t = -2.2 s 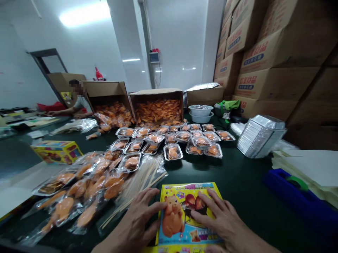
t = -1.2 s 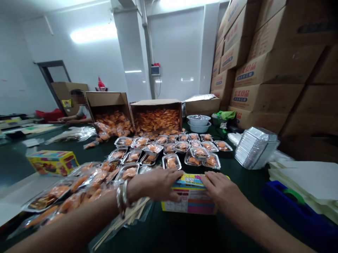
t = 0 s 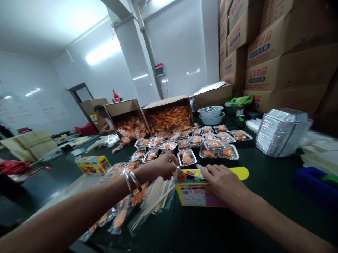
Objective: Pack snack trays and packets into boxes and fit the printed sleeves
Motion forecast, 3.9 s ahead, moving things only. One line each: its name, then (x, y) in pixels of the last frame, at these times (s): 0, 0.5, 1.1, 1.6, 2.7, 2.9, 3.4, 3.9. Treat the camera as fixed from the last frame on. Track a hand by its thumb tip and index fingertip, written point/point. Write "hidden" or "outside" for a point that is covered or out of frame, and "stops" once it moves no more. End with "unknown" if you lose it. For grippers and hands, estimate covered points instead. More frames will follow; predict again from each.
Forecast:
yellow printed snack box: (200, 188) (203, 189) (201, 190) (204, 190) (203, 187) (207, 187) stops
left hand: (173, 170)/(176, 168) (171, 173)/(172, 169) (172, 175)/(172, 172) (175, 175)/(179, 178) (202, 187)/(204, 167) (199, 184)/(204, 169) (197, 181)/(203, 169) (200, 180)/(204, 167)
right hand: (208, 184)/(200, 170) (205, 183)/(203, 171) (209, 181)/(203, 172) (208, 179)/(204, 175) (215, 185)/(206, 170) (256, 184)/(230, 170) (243, 167)/(234, 169) (235, 174)/(233, 175)

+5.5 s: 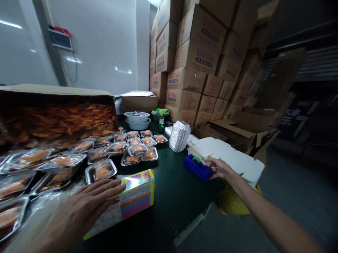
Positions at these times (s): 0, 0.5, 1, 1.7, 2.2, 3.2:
right hand: (205, 158)/(208, 166) (207, 173)/(207, 177) (156, 213)/(145, 200) (119, 216)/(116, 209) unknown

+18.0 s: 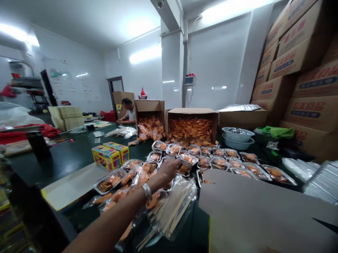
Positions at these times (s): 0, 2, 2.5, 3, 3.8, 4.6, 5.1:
yellow printed snack box: hidden (243, 247) (247, 248) outside outside outside (243, 227)
wrapped foil snack tray: (183, 168) hidden outside outside hidden hidden hidden

